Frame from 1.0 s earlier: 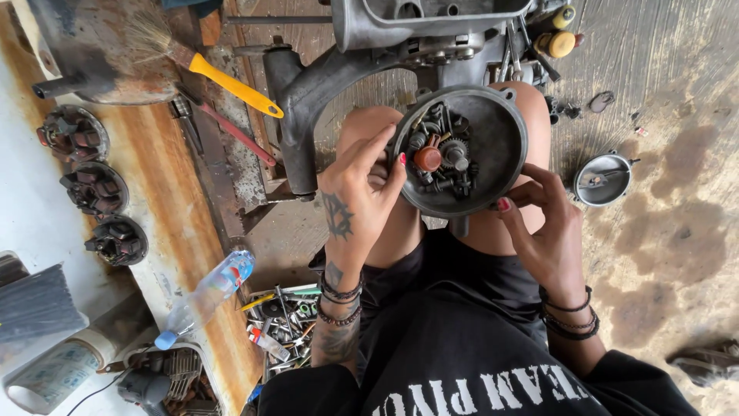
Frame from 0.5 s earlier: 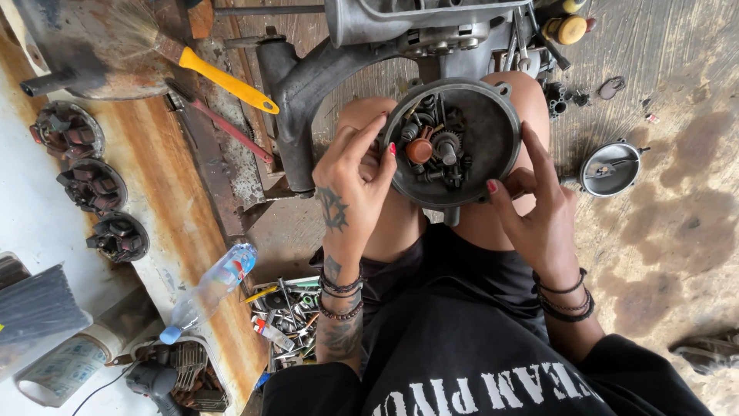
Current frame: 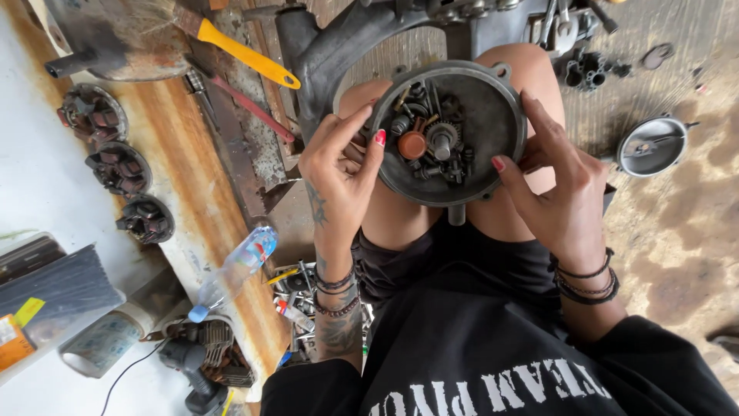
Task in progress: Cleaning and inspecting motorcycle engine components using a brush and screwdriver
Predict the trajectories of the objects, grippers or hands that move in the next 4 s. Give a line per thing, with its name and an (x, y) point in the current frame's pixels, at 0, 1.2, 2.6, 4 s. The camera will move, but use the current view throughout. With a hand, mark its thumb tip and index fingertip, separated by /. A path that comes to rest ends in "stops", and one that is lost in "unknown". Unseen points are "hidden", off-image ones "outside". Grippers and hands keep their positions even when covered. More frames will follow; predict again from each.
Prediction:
round metal engine cover with bolts and gear: (448, 134) (479, 122) stops
left hand: (375, 134)/(371, 110) (369, 229)/(363, 234) (423, 163)/(406, 133) (434, 165)/(423, 136)
right hand: (500, 153)/(528, 98) (549, 249)/(555, 232) (494, 148)/(511, 120) (547, 138)/(540, 133)

